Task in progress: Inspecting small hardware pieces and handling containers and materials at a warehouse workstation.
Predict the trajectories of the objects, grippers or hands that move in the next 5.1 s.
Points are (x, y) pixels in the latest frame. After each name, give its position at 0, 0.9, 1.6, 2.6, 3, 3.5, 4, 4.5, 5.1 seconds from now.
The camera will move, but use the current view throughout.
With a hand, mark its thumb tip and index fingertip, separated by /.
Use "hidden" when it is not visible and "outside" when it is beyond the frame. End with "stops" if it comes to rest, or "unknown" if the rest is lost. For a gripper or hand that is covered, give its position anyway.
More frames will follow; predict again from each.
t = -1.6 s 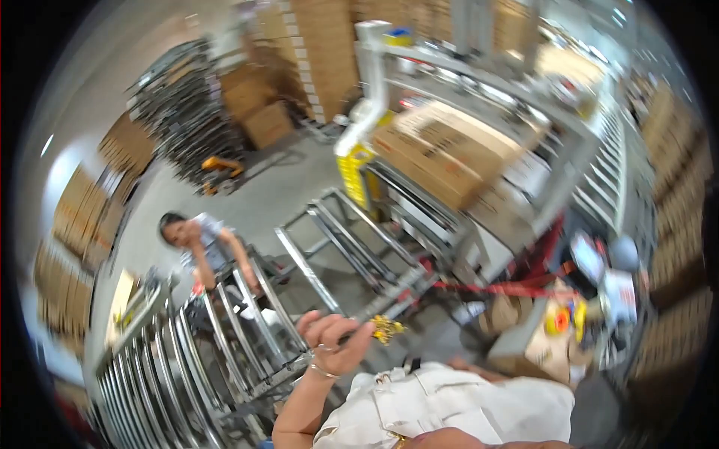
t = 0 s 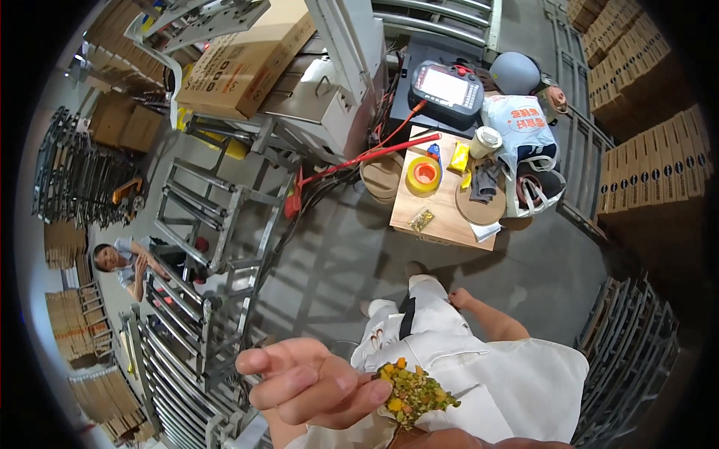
partly eaten green and yellow snack piece: (413, 393) outside outside hidden hidden hidden hidden hidden hidden
left hand: (375, 391)/(392, 395) outside outside (290, 372)/(276, 371) (327, 333)/(325, 337) (328, 342)/(332, 347) (329, 349)/(330, 351) (294, 328)/(298, 328) (303, 324)/(306, 324)
right hand: (447, 296)/(448, 300) (441, 298)/(441, 297) (437, 283)/(438, 279) unknown

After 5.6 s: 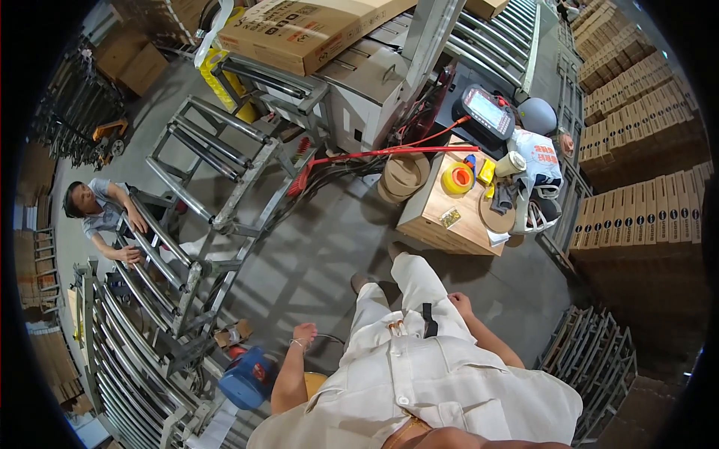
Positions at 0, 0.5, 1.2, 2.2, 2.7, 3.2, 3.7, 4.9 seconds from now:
left hand: (314, 323)/(316, 324) (308, 325)/(312, 327) (400, 324)/(401, 322) (387, 275)/(388, 272) (386, 277)/(387, 274) (401, 292)/(402, 292) (335, 329)/(335, 327) (278, 353)/(279, 350)
right hand: (450, 297)/(449, 297) (447, 244)/(448, 246) (418, 268)/(418, 267) (421, 236)/(423, 236) (412, 249)/(413, 250) (377, 260)/(379, 260) (281, 307)/(282, 305) (304, 335)/(309, 335)

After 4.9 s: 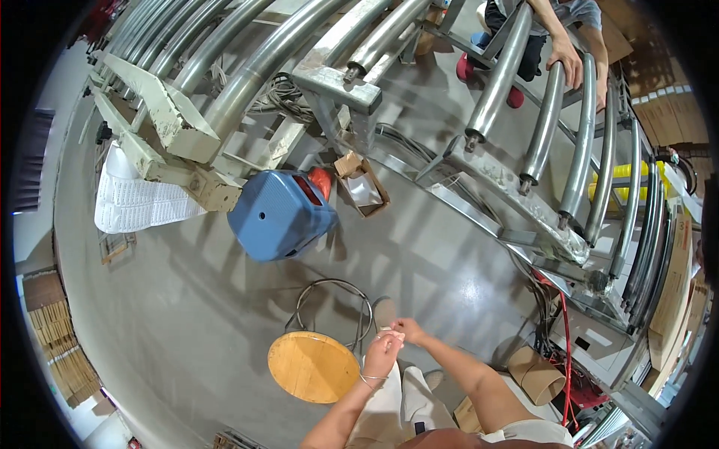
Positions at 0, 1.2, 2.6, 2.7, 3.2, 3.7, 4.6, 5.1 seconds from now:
rectangular green and yellow snack bar: (521, 446) (521, 446) (521, 446) (521, 446) (521, 446) (548, 435) (609, 324) (637, 255)
clear plastic snack tray: (521, 446) (521, 446) (521, 446) (521, 446) (521, 446) (549, 434) (609, 320) (636, 251)
left hand: (400, 340)/(401, 336) (325, 212)/(319, 197) (379, 406)/(371, 383) (402, 416)/(399, 396) (511, 435)/(506, 430) (551, 416)/(545, 422) (598, 313)/(598, 294) (627, 246)/(620, 232)
right hand: (394, 322)/(393, 327) (373, 254)/(373, 254) outside outside (507, 443)/(524, 448) (529, 441)/(559, 430) (586, 347)/(605, 344) (621, 282)/(634, 276)

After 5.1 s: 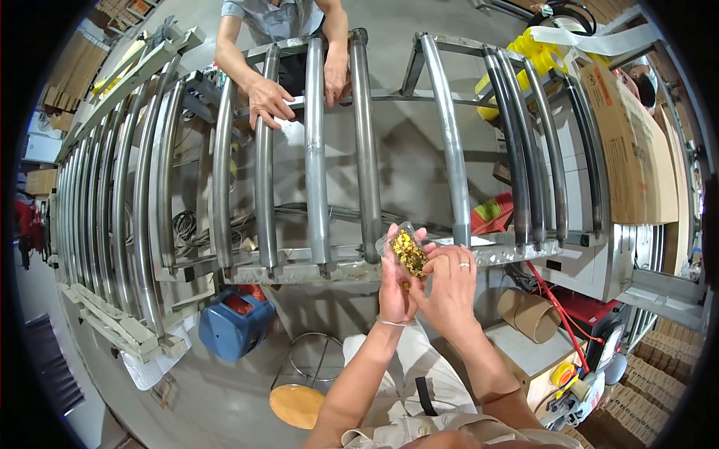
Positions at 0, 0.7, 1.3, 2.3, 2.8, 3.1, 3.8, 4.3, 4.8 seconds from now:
rectangular green and yellow snack bar: (409, 254) (363, 192) (388, 170) (426, 175) (411, 177) (415, 180) (500, 216) (533, 243) (533, 270)
clear plastic snack tray: (404, 250) (361, 185) (375, 174) (409, 176) (402, 172) (410, 179) (480, 220) (505, 245) (513, 285)
small blue and white desiccant packet: hidden hidden (379, 182) (410, 186) hidden hidden hidden hidden hidden
left hand: (380, 259)/(395, 228) (342, 188)/(368, 171) (352, 165)/(376, 152) (385, 168)/(406, 159) (381, 166)/(408, 156) (387, 173)/(417, 161) (440, 191)/(481, 180) (472, 214)/(507, 207) (478, 247)/(517, 238)
right hand: (420, 281)/(431, 269) (381, 223)/(389, 202) (404, 182)/(406, 172) (439, 187)/(438, 181) (426, 199)/(436, 179) (435, 207)/(442, 180) (502, 248)/(526, 219) (522, 272)/(550, 239) (529, 285)/(548, 261)

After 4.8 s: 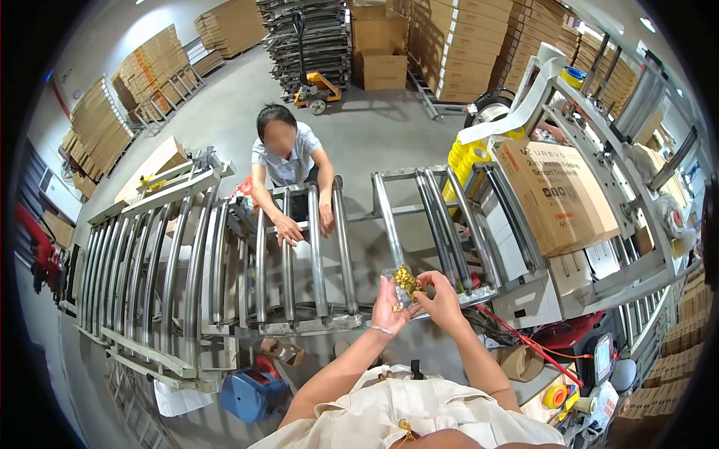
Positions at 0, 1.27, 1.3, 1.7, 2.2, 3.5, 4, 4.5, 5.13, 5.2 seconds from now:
rectangular green and yellow snack bar: (408, 282) (373, 359) (373, 362) (397, 364) (423, 354) (434, 357) (438, 357) (438, 363) outside outside
clear plastic snack tray: (399, 290) (363, 406) (364, 409) (382, 417) (401, 398) (408, 397) (409, 395) (407, 399) hidden hidden
small blue and white desiccant packet: hidden (364, 407) (365, 410) (388, 419) (406, 401) (410, 396) (410, 393) (407, 398) hidden hidden
left hand: (380, 278)/(405, 274) (340, 400)/(359, 382) (344, 405)/(361, 386) (385, 425)/(382, 394) (408, 404)/(404, 378) (412, 403)/(414, 379) (412, 397)/(416, 378) (389, 393)/(414, 381) (398, 413)/(429, 398) unknown
right hand: (418, 294)/(423, 279) (378, 367)/(369, 357) (379, 372)/(371, 361) (408, 374)/(399, 362) (439, 360)/(431, 348) (448, 363)/(441, 352) (452, 362)/(444, 351) (455, 368)/(444, 356) outside outside

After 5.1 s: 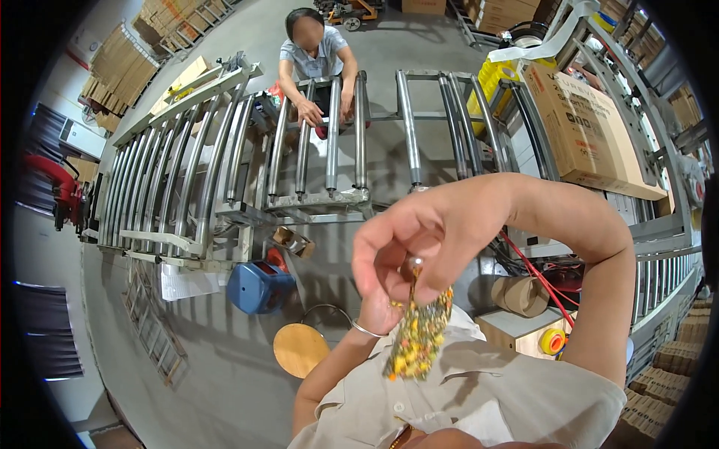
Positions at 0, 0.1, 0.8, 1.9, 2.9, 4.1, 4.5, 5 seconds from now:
rectangular green and yellow snack bar: (419, 335) (420, 349) (406, 386) (410, 357) stops
clear plastic snack tray: hidden hidden hidden (387, 258) (345, 234) hidden (344, 133) (323, 160)
small blue and white desiccant packet: hidden hidden hidden (387, 256) (365, 152) (362, 116) (359, 114) (328, 121)
right hand: (429, 309)/(374, 298) (428, 326)/(370, 318) (401, 394)/(344, 396) (401, 263)/(388, 242) (373, 150)/(373, 153) (370, 115)/(369, 117) (366, 111)/(364, 113) (331, 113)/(334, 114)

